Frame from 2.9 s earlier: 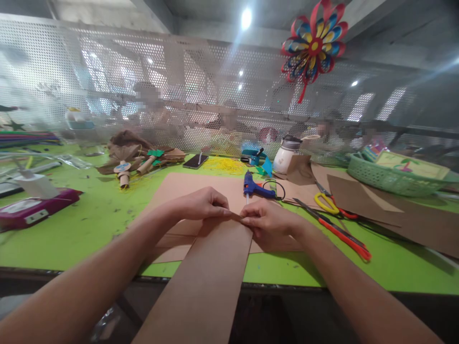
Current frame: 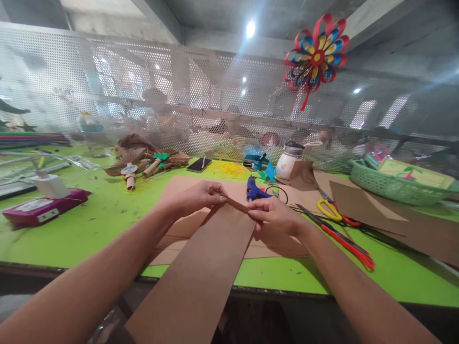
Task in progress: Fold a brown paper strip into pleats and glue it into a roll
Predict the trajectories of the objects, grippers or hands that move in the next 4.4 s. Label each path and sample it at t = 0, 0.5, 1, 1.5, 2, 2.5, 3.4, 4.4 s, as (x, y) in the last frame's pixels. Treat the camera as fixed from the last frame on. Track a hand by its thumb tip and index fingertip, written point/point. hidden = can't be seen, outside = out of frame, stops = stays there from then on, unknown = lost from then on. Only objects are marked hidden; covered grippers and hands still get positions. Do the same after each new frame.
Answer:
brown paper strip: (201, 272) (201, 276) (238, 274) (231, 282) (230, 281) (235, 281) (232, 280) (231, 278)
left hand: (229, 201)/(227, 204) (235, 209)/(239, 207) (241, 205)/(246, 210) (239, 219)/(238, 220) (233, 217)/(236, 214) (238, 212)/(228, 225) (238, 214)/(238, 219) (238, 214)/(243, 214)
right hand: (248, 215)/(242, 217) (251, 224)/(236, 206) (253, 214)/(248, 219) (242, 221)/(241, 224) (246, 217)/(236, 217) (246, 215)/(232, 214) (243, 215)/(240, 222) (244, 214)/(240, 216)

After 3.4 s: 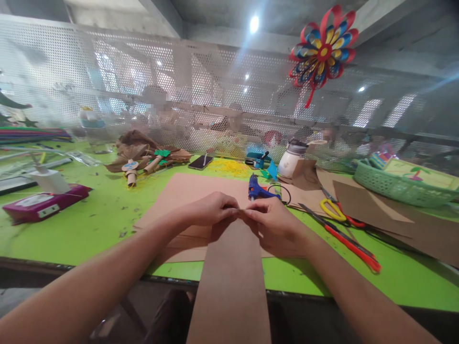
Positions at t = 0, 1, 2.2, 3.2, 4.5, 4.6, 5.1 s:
brown paper strip: (232, 280) (231, 277) (242, 277) (228, 278) (256, 276) (257, 276) (260, 275)
left hand: (239, 213)/(239, 217) (239, 212)/(244, 213) (235, 210)/(239, 215) (237, 209)/(237, 213) (242, 206)/(241, 211) stops
right hand: (244, 213)/(240, 221) (245, 213)/(241, 215) (245, 211)/(241, 217) (249, 210)/(255, 218) (248, 207)/(248, 209) (249, 205)/(247, 207) (252, 202)/(251, 206)

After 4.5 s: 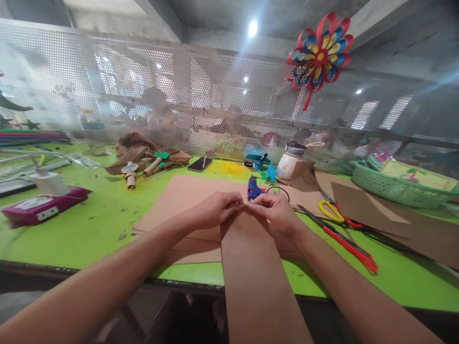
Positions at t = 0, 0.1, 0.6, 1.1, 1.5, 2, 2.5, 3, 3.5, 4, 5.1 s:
brown paper strip: (256, 277) (257, 277) (260, 277) (250, 280) (258, 282) (248, 282) (251, 279) (251, 263) (258, 268) (201, 267) (240, 276)
left hand: (242, 208)/(241, 212) (243, 208)/(241, 212) (242, 206)/(241, 211) (243, 214)/(242, 218) (240, 215)/(233, 225) (239, 215)/(236, 222) (234, 214)/(236, 220) (232, 208)/(227, 214) (247, 226)/(245, 231) (238, 204)/(239, 212) (233, 218)/(240, 217)
right hand: (248, 208)/(248, 211) (248, 207)/(247, 208) (252, 203)/(251, 208) (246, 212)/(248, 221) (248, 211)/(254, 221) (248, 216)/(248, 222) (254, 212)/(247, 212) (266, 197)/(254, 198) (259, 232)/(247, 222) (258, 221)/(253, 223) (247, 217)/(238, 222)

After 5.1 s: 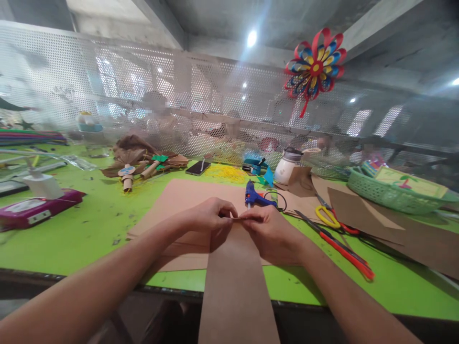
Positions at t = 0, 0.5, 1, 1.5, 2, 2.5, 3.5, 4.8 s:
brown paper strip: (237, 284) (232, 286) (237, 288) (258, 287) (227, 287) (235, 301) (236, 292) (230, 299)
left hand: (230, 224)/(237, 222) (229, 223)/(233, 228) (234, 216)/(227, 229) (236, 225)/(235, 231) (235, 217)/(236, 221) (232, 229)/(236, 231) (233, 224)/(238, 228) (220, 226)/(231, 233)
right hand: (245, 223)/(236, 227) (244, 226)/(235, 224) (240, 225)/(232, 222) (241, 223)/(232, 223) (241, 222)/(232, 222) (241, 230)/(241, 239) (264, 220)/(264, 229) (245, 232)/(243, 236)

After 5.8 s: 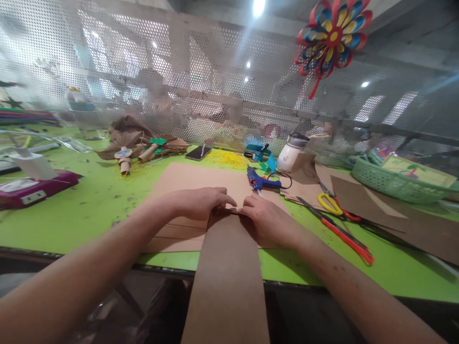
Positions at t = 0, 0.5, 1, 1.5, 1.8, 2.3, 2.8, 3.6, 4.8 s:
brown paper strip: (229, 280) (223, 276) (232, 274) (228, 274) (237, 275) (241, 276) (246, 277) (250, 278) (233, 276)
left hand: (216, 210)/(234, 211) (236, 203)/(221, 212) (237, 204)/(222, 212) (237, 208)/(233, 213) (240, 207)/(238, 214) (234, 208)/(229, 216) (233, 213)/(223, 216) (235, 212)/(224, 218) (225, 209)/(224, 212)
right hand: (248, 225)/(243, 221) (245, 220)/(237, 214) (249, 205)/(240, 194) (245, 203)/(255, 218) (245, 205)/(247, 217) (249, 205)/(256, 219) (248, 207)/(257, 218) (248, 209)/(251, 214) (251, 204)/(258, 215)

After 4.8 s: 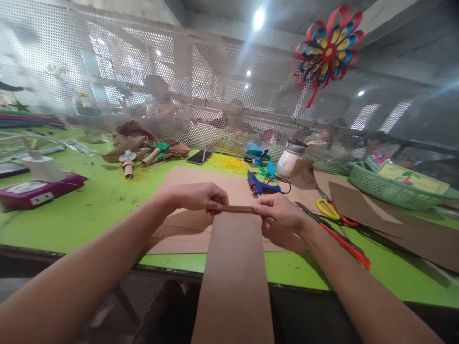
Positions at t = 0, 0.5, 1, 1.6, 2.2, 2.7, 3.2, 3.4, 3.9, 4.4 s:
brown paper strip: (235, 278) (256, 273) (227, 271) (236, 282) (232, 284) (232, 285) (232, 287) stops
left hand: (226, 212)/(225, 215) (242, 224)/(237, 227) unknown
right hand: (252, 208)/(258, 219) (257, 225)/(242, 210) (249, 214)/(248, 218) (240, 212)/(239, 219) (240, 218)/(238, 220) (243, 219)/(242, 222) (247, 220)/(244, 223) (248, 220)/(244, 223) (249, 224)/(247, 226) (252, 228)/(250, 229)

